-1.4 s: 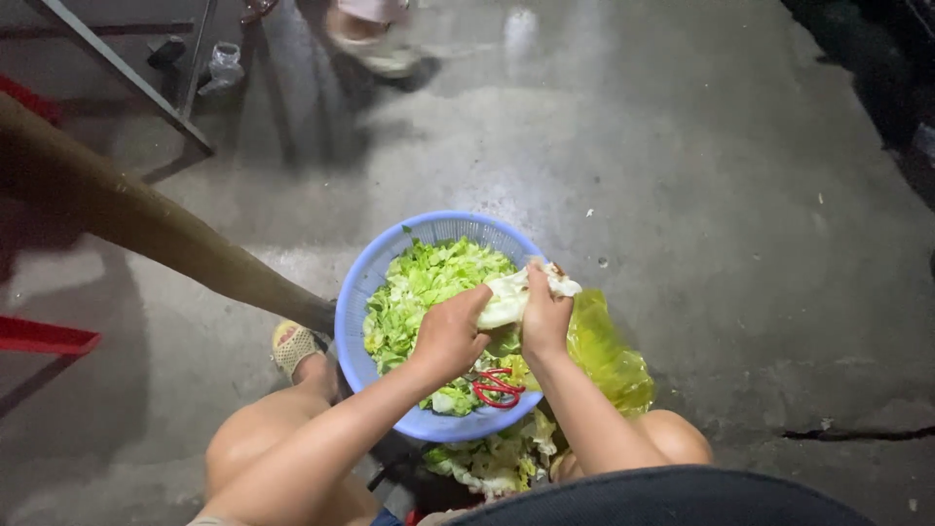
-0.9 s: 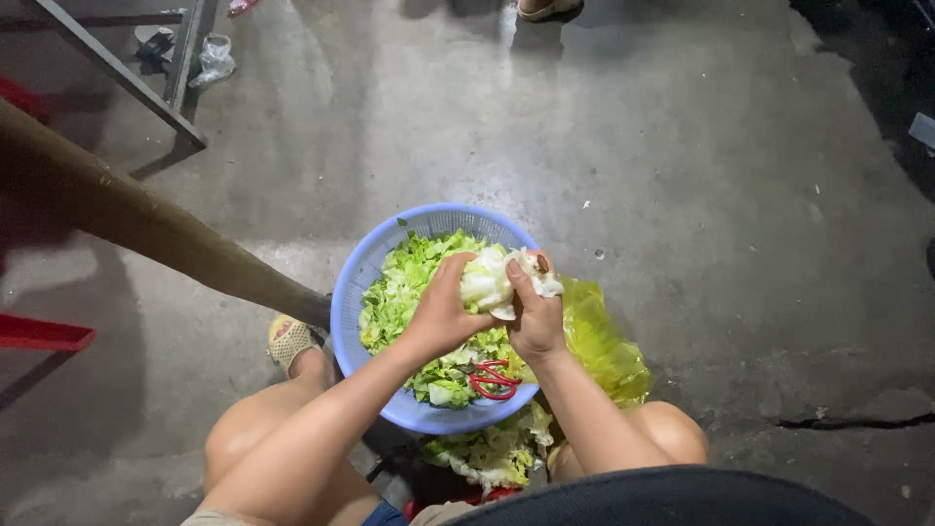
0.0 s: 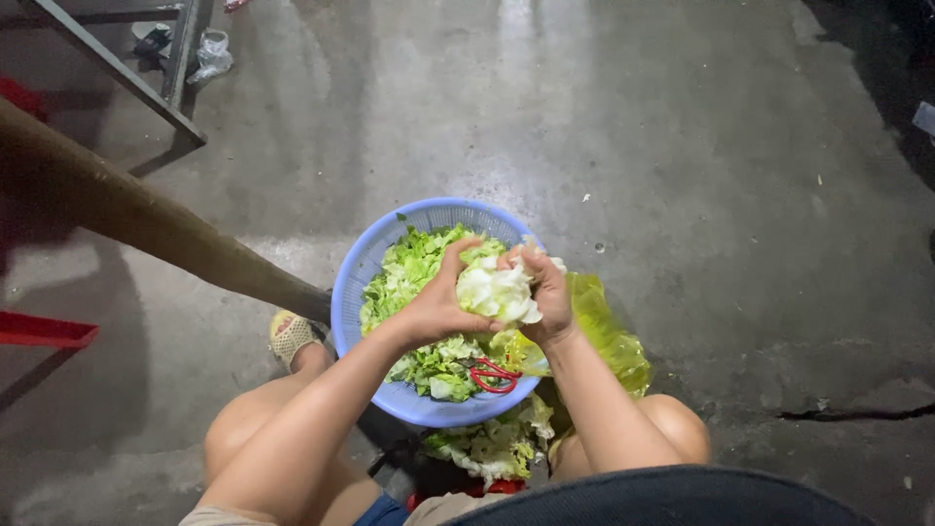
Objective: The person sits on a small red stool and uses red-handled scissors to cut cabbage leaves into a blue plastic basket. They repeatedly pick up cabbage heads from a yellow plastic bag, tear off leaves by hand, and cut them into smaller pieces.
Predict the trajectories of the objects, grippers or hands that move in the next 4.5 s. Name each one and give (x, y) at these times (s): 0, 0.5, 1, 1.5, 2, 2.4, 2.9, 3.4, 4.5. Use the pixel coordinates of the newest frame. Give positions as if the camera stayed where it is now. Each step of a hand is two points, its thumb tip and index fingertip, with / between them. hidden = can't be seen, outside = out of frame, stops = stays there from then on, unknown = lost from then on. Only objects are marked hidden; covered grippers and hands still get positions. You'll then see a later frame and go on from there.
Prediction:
pale green cabbage head: (503, 288) (519, 284) (493, 279) (491, 264) (501, 258) (495, 274) (486, 280) (496, 255) (511, 258)
left hand: (508, 338)/(482, 245) (521, 335)/(494, 295) (461, 310)/(450, 291) (477, 291)/(466, 274) (500, 287)/(477, 253) (482, 325)/(480, 263) (457, 326)/(458, 293) (458, 272)/(448, 262) (500, 295)/(484, 272)
right hand: (527, 247)/(516, 262) (528, 231)/(528, 256) (476, 270)/(502, 270) (506, 266)/(514, 257) (518, 260)/(524, 242) (488, 282)/(515, 253) (490, 290)/(500, 258) (517, 252)/(522, 248) (513, 246)/(538, 241)

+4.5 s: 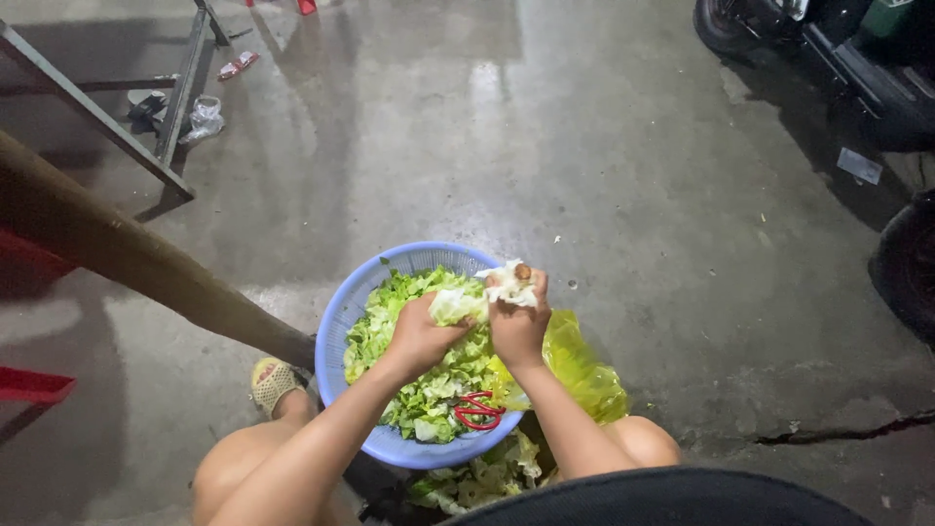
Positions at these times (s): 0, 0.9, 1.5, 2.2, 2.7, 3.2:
pale green cabbage head: (489, 294) (468, 305) (478, 288) (472, 311) (464, 322) (467, 329)
left hand: (481, 329)/(465, 308) (466, 343)/(460, 317) (443, 328)/(436, 297) (481, 333)/(472, 308) (470, 343)/(468, 319) (463, 360)/(453, 344)
right hand: (491, 282)/(513, 277) (482, 303)/(488, 291) (497, 285)/(513, 278) (484, 337)/(492, 305) (474, 333)/(466, 312) (466, 324)/(476, 316)

